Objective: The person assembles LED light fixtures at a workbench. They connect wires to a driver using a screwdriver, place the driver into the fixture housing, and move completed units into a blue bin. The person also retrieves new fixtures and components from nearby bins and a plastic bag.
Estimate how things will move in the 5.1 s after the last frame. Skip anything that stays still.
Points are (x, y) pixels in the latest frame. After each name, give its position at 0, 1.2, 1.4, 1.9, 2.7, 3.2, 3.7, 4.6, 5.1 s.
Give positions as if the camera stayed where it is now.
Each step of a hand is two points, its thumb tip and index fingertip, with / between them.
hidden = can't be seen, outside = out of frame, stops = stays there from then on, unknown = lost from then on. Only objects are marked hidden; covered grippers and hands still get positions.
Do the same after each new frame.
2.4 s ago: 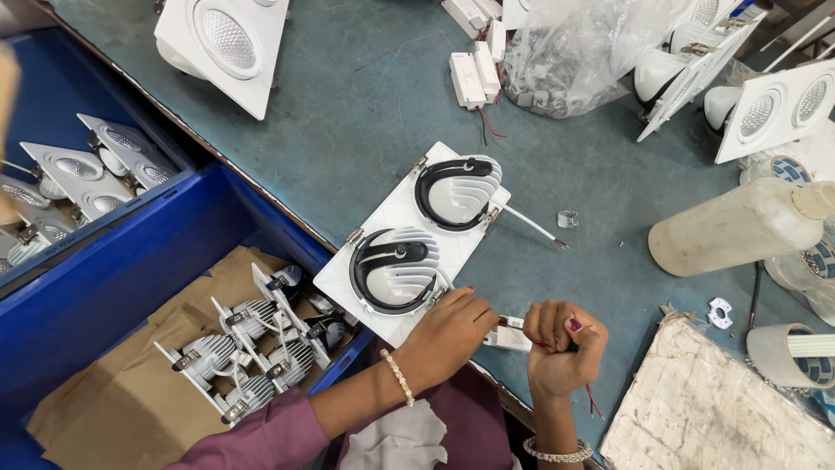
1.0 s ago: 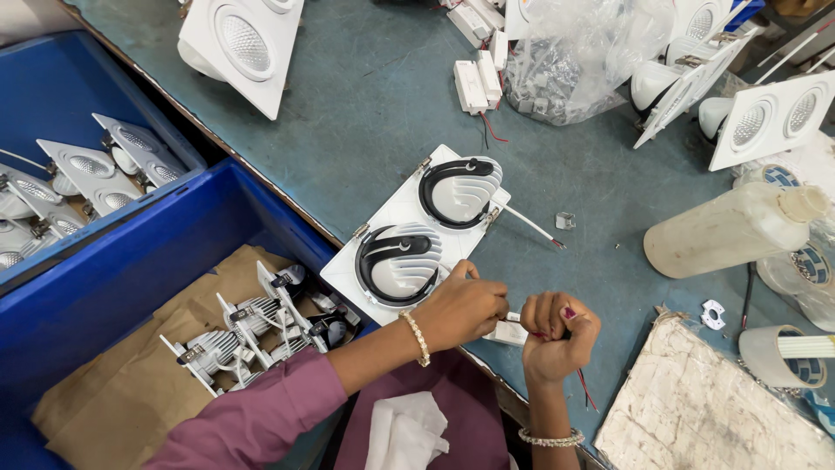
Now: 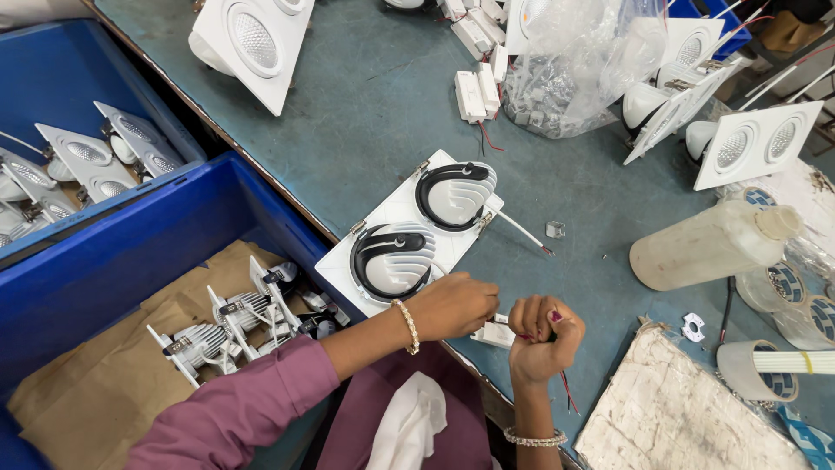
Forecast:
white LED driver with wires: (498, 333) (502, 333) (503, 334) (509, 320) (507, 319) (508, 319) (498, 316) (503, 310) (502, 296)
green-handled screwdriver: (528, 324) (566, 305) stops
small grey terminal cover: (556, 228) (556, 228) (556, 228) (529, 279) (489, 309) (491, 312) (482, 309) hidden hidden
left hand: (481, 320)/(480, 317) (464, 343)/(464, 340) (455, 344)/(465, 342) (469, 346)/(467, 333) (467, 346)/(463, 327) (472, 340)/(466, 319) (468, 343)/(464, 325) (486, 336)/(482, 324) (492, 330)/(492, 314)
right hand: (554, 315)/(547, 336) (546, 282)/(556, 274) (552, 263)/(564, 236) (525, 300)/(533, 284) (479, 339)/(480, 312) (490, 326)/(487, 309) (480, 336)/(479, 319) (488, 343)/(493, 321) (509, 331)/(504, 307)

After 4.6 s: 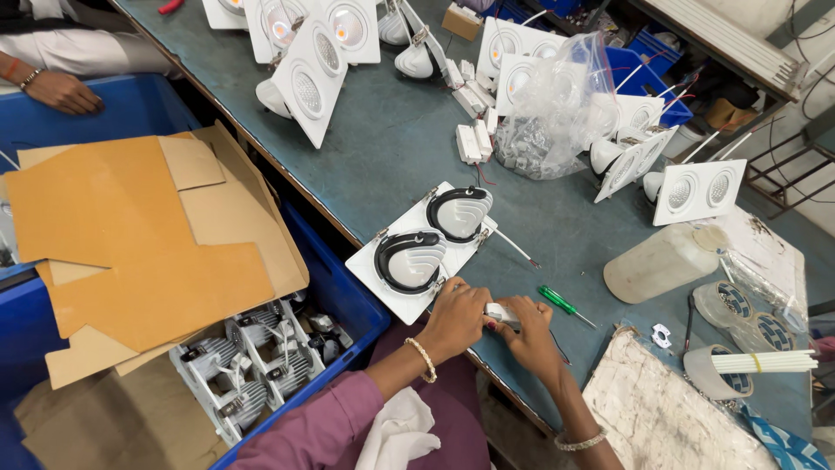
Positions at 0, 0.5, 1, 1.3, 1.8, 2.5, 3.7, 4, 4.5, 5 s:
white twin-spotlight LED fixture: (423, 252) (423, 252) (423, 252) (423, 252) (423, 235) (440, 207) (431, 209) stops
white LED driver with wires: (502, 313) (501, 298) (501, 303) (517, 254) (441, 233) (453, 218) stops
clear plastic bag of grey covers: (553, 115) (553, 115) (553, 115) (553, 115) (553, 115) (537, 112) (547, 173) (541, 168) (540, 159) (536, 167)
left hand: (489, 317)/(485, 305) (494, 306)/(494, 292) (482, 308)/(482, 296) (501, 278)/(493, 266) (432, 280)/(414, 237) (445, 229)/(425, 184) (436, 238)/(414, 189) stops
right hand: (491, 325)/(494, 305) (508, 310)/(503, 286) (503, 313)/(497, 288) (511, 271)/(541, 246) (443, 242)/(454, 219) (550, 110)/(573, 102) (536, 175)/(531, 159) (520, 175)/(530, 158) (540, 138)/(537, 137) (534, 138)/(530, 135)

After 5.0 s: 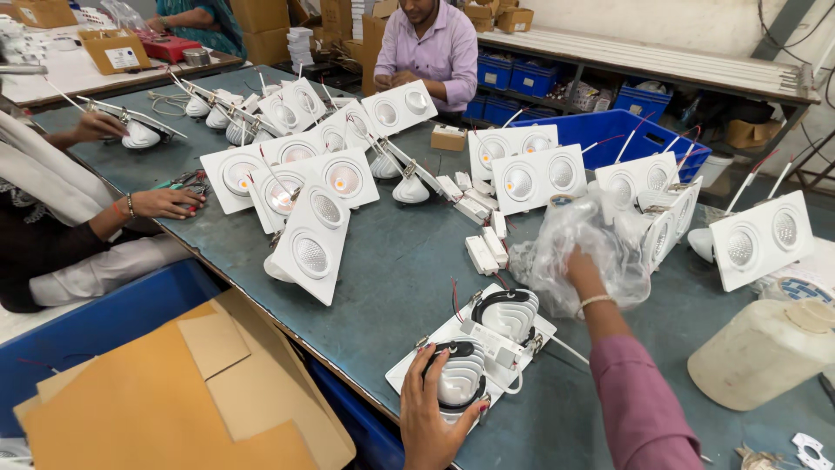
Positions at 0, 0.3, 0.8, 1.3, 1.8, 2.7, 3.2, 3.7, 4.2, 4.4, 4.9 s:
white twin-spotlight LED fixture: (472, 352) (475, 353) (476, 357) (476, 358) (475, 369) (475, 365) (472, 369) (469, 377) (470, 371) (474, 372) (484, 386)
white LED driver with wires: (496, 349) (496, 349) (496, 349) (496, 349) (496, 349) (496, 349) (496, 349) (496, 349) (496, 349) (496, 349) (514, 374)
clear plastic bag of grey covers: (574, 261) (578, 260) (595, 263) (629, 273) (568, 226) stops
handful of grey terminal covers: hidden hidden hidden (715, 273) (667, 406) (595, 380) stops
white LED driver with wires: (480, 255) (480, 255) (480, 255) (480, 255) (480, 255) (480, 255) (477, 248) (469, 267) (453, 249) (488, 278) outside
left hand: (486, 402)/(442, 352) (488, 403)/(444, 352) (487, 405)/(444, 354) (490, 412)/(448, 357) (493, 417)/(450, 362) (490, 415)/(447, 363) (490, 412)/(447, 361) (491, 417)/(446, 364) (486, 412)/(443, 362) (478, 407)/(443, 363) (536, 407)/(517, 368)
right hand: (561, 233)/(555, 231) (560, 235)/(551, 231) (570, 232)/(565, 232) (701, 271)/(704, 257) (667, 439)/(667, 415) (553, 292)/(559, 295) (474, 256)/(475, 256) (470, 271)/(457, 255) (445, 247)/(444, 249) (520, 291)/(500, 280) outside

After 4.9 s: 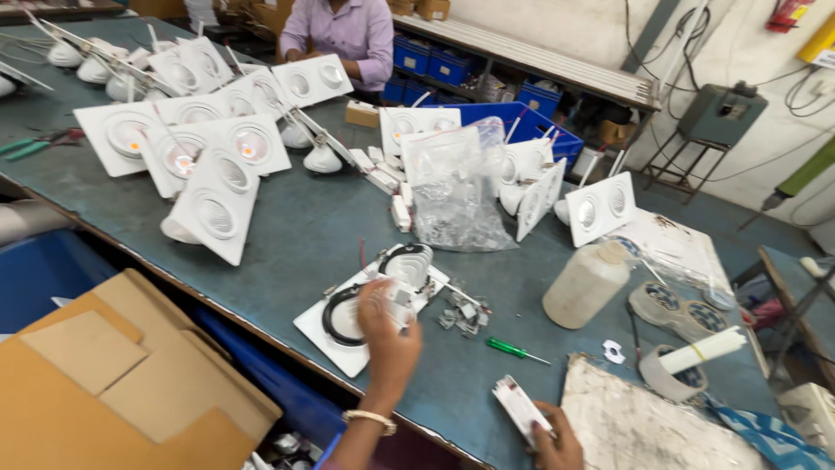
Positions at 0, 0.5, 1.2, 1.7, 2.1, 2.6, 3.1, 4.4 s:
white twin-spotlight LED fixture: (372, 308) (367, 310) (377, 325) (375, 333) (380, 338) stops
white LED driver with wires: (398, 300) (409, 324) stops
green-handled screwdriver: (515, 350) (515, 350) (515, 350) (515, 350) (515, 350) (515, 350) (515, 350) (553, 393)
white LED driver with wires: (522, 409) (537, 415) (548, 425) (547, 411) (542, 403) (509, 422) (502, 425) (509, 421)
left hand: (409, 317)/(393, 285) (487, 306)/(487, 304) (479, 340)/(481, 337) (467, 366)/(470, 361) (495, 401)/(496, 399) (490, 406)/(490, 397) (493, 411)/(488, 400) (472, 399)/(482, 390)
right hand: (533, 422)/(532, 405) (536, 422)/(537, 406) (543, 431)/(541, 417) (553, 419)/(551, 409) (537, 420)/(544, 387) (504, 408)/(501, 396) (508, 403)/(506, 410) (568, 348)/(572, 384)

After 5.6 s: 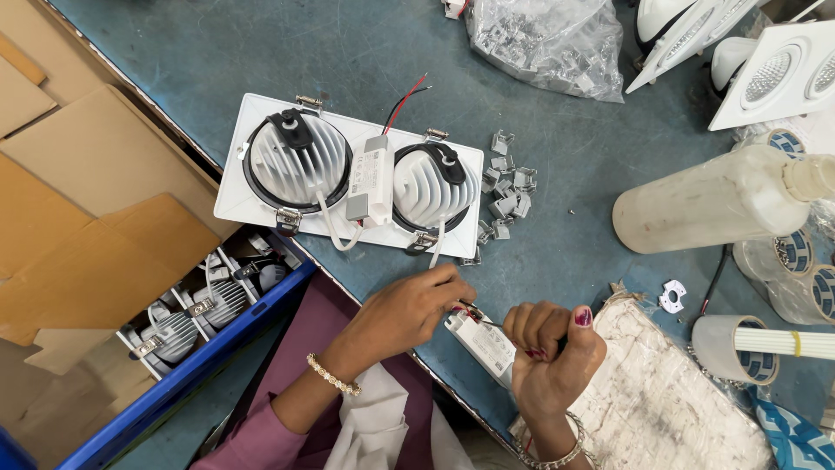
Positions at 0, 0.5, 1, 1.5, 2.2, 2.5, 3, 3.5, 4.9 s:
left hand: (444, 304)/(467, 300) (442, 304)/(466, 300) (446, 309)/(471, 302) (461, 309)/(473, 299) (466, 313)/(474, 302) (476, 324)/(477, 313) (468, 324)/(476, 317) (467, 322)/(470, 316) (473, 310)/(468, 307)
right hand: (586, 312)/(553, 357) (574, 320)/(542, 358) (579, 314)/(548, 356) (585, 308)/(553, 353) (580, 321)/(548, 357) (560, 324)/(534, 361) (576, 319)/(543, 356) (585, 318)/(550, 354) (574, 312)/(543, 351)

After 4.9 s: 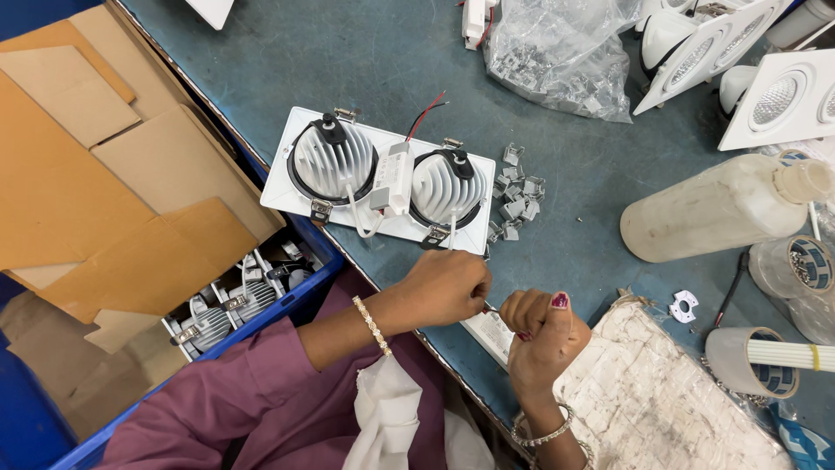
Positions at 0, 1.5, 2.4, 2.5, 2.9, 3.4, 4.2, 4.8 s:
green-handled screwdriver: (522, 316) hidden hidden hidden (569, 283) stops
white LED driver with wires: (491, 333) (478, 341) (512, 320) (511, 321) (490, 333) (484, 330) (466, 306) (460, 294)
small grey terminal cover: hidden (518, 246) (532, 268) (529, 269) (497, 289) (486, 293) hidden hidden
left hand: (475, 302)/(471, 300) (454, 300)/(453, 297) (469, 293)/(470, 287) (469, 292)/(470, 286) (456, 291)/(458, 287) (459, 290)/(461, 285) (452, 286)/(457, 279) (427, 285)/(437, 265)
right hand: (563, 298)/(535, 336) (530, 251)/(526, 250) (538, 274)/(535, 258) (532, 277)/(531, 256) (509, 298)/(511, 282) (491, 300)/(500, 287) (466, 295)/(484, 289) (437, 317)/(464, 296)

